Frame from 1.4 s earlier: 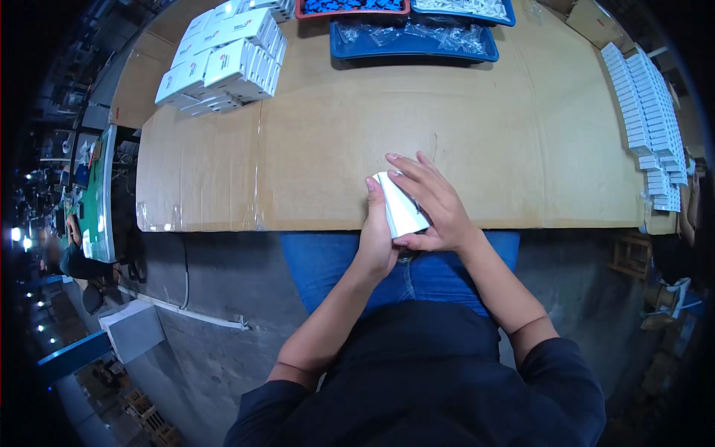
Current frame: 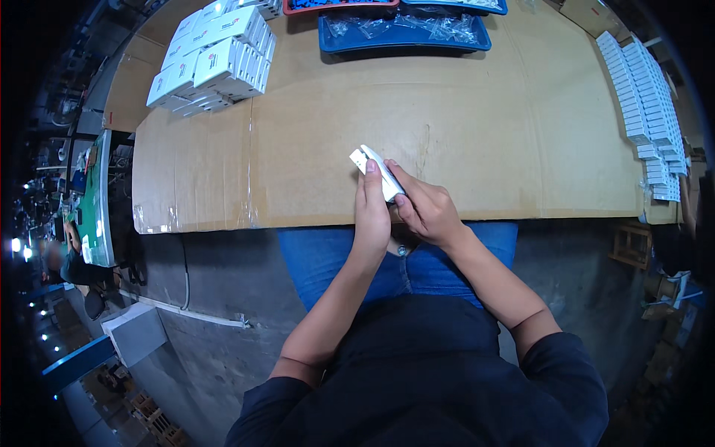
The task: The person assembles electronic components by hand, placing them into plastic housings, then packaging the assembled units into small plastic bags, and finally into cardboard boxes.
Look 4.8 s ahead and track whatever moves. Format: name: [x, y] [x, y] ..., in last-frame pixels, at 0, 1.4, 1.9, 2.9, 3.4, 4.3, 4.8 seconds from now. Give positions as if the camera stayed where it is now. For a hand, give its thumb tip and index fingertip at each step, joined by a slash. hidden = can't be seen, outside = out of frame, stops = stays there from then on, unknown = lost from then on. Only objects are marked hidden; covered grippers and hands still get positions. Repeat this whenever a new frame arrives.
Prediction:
white plastic housing base: [369, 170] [392, 170] [371, 166] [369, 175] [383, 179] [373, 184] [381, 196]
white square housing cover: [382, 171] [404, 168] [384, 174] [382, 180] [369, 181] [388, 182] [398, 199]
left hand: [364, 164]/[391, 168] [405, 201]/[368, 129] [365, 165]/[361, 132] [356, 181]/[362, 133] [401, 204]/[370, 145] [407, 238]/[355, 142] [356, 167]/[407, 165]
right hand: [398, 194]/[391, 164] [407, 170]/[398, 159] [381, 198]/[386, 158] [398, 191]/[388, 159] [389, 184]/[386, 156] [394, 183]/[383, 160] [385, 233]/[381, 169]

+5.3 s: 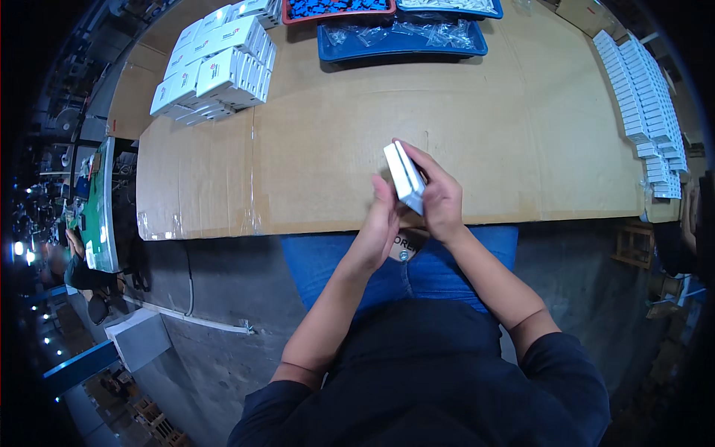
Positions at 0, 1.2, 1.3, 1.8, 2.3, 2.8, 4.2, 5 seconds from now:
white plastic housing base: [399, 175] [365, 173] [365, 174] [362, 174] [393, 174] [371, 170] [373, 186] [376, 191]
white square housing cover: [411, 173] [377, 172] [377, 173] [373, 171] [404, 171] [385, 180] hidden [390, 184]
left hand: [374, 174]/[414, 169] [362, 169]/[384, 169] [362, 169]/[384, 169] [355, 167]/[376, 168] [408, 207]/[368, 135] [360, 178]/[359, 139] [376, 202]/[366, 159] [349, 172]/[388, 159]
right hand: [429, 189]/[404, 146] [392, 197]/[385, 165] [392, 197]/[385, 166] [391, 191]/[382, 167] [406, 171]/[396, 163] [383, 201]/[383, 166] [379, 196]/[376, 171] [387, 222]/[388, 159]

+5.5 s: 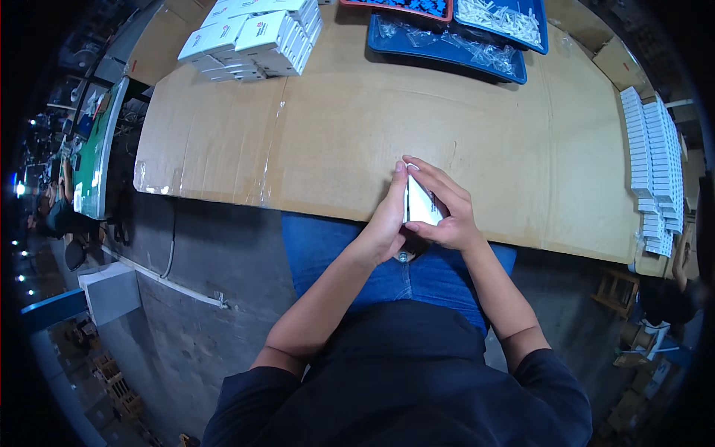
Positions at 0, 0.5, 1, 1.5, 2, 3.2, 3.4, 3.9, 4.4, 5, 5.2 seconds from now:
white plastic housing base: [406, 197] [403, 173] [390, 158] [395, 117] stops
white square housing cover: [422, 201] [471, 152] [461, 181] [454, 126] stops
small clear plastic bag: hidden hidden hidden hidden hidden [399, 170] [395, 163] [404, 157] [406, 159] [402, 172] [396, 171]
left hand: [396, 161]/[432, 171] [370, 151]/[411, 148] [380, 194]/[393, 179] [408, 155]/[403, 137] [396, 165]/[391, 141] [379, 155]/[375, 153] [381, 165]/[369, 155] [407, 181]/[403, 171] [406, 179]/[402, 176] [386, 159]/[393, 158] [384, 163]/[380, 155]
right hand: [405, 225]/[410, 170] [458, 160]/[472, 133] [450, 207]/[457, 191] [446, 127]/[449, 121] [389, 37]/[412, 40] [420, 173]/[413, 169] [420, 170]/[415, 166] [419, 171]/[415, 170] [419, 168]/[421, 161] [416, 172]/[409, 161] [414, 173]/[403, 167]

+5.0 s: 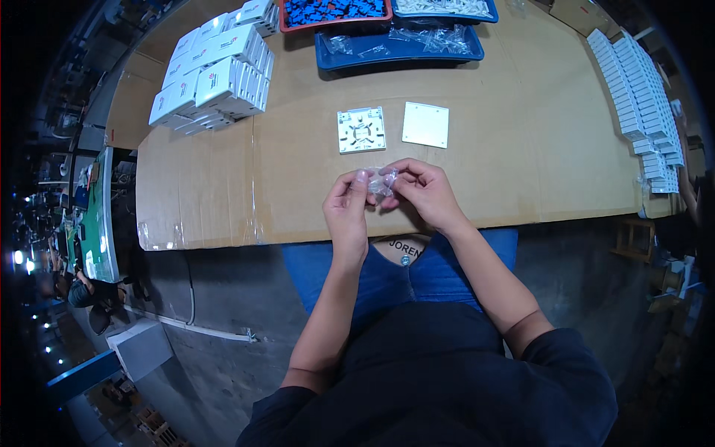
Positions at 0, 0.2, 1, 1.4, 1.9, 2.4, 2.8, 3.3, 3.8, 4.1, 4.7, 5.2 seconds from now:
small clear plastic bag: [379, 182] [374, 182] [371, 197] [384, 216] [392, 217] [387, 214] [387, 205] [375, 194] [376, 187] [376, 188] [380, 184] [380, 182]
left hand: [360, 174]/[367, 170] [360, 178]/[356, 170] [393, 202]/[384, 183] [383, 189]/[400, 200] [387, 186]/[410, 203] [383, 186]/[405, 190] [378, 179]/[403, 185] [359, 170]/[391, 171] [363, 167]/[392, 164] [365, 169]/[396, 165] stops
right hand: [392, 179]/[384, 169] [391, 180]/[380, 176] [400, 179]/[393, 169] [392, 198]/[378, 203] [390, 185]/[370, 186] [390, 186]/[367, 192] [391, 170]/[371, 183] [428, 69]/[421, 75] [440, 2]/[441, 1] [437, 2]/outside outside [435, 77]/[432, 72]

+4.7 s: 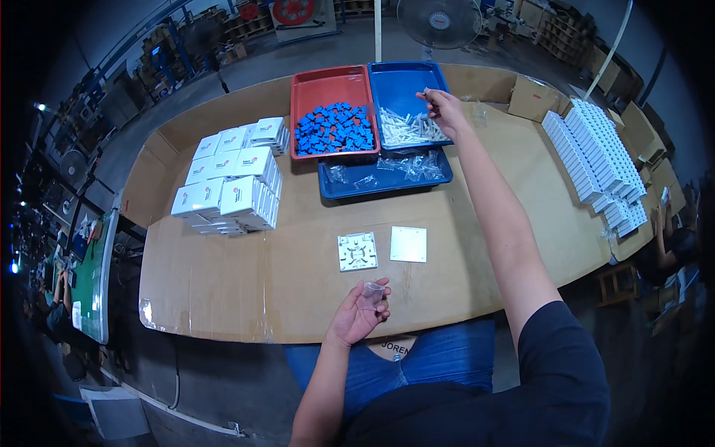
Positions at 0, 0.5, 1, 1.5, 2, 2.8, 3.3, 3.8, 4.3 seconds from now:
white plastic wall plug: hidden hidden hidden hidden hidden hidden hidden [414, 98] [399, 263]
right hand: [425, 91]/[423, 93] [412, 204]/[410, 200] [391, 283]/[388, 279] [378, 281]/[375, 290] [370, 284]/[371, 293] [413, 126]/[415, 122] [405, 120]/[408, 116] [416, 103]/[419, 98] [404, 258]/[403, 251]

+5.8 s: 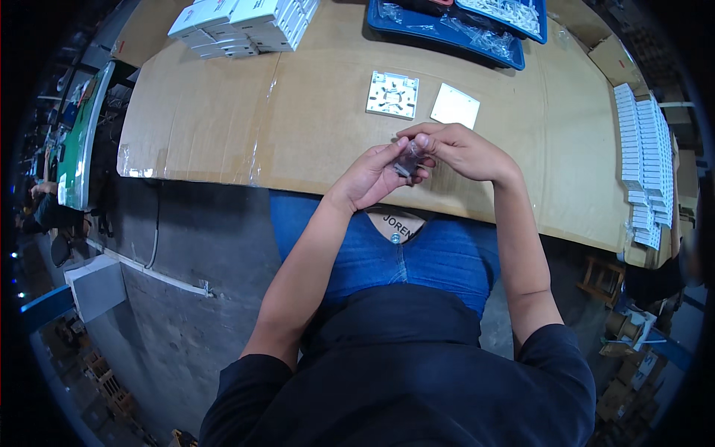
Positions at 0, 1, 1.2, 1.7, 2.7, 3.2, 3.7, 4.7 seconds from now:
white plastic wall plug: hidden hidden hidden hidden [519, 14] [452, 121] hidden hidden
right hand: [415, 138]/[404, 149] [493, 10]/[486, 8] [494, 10]/[488, 9] [491, 10]/[485, 8] outside [455, 114]/[452, 109] [428, 141]/[421, 136] [409, 150]/[398, 157]

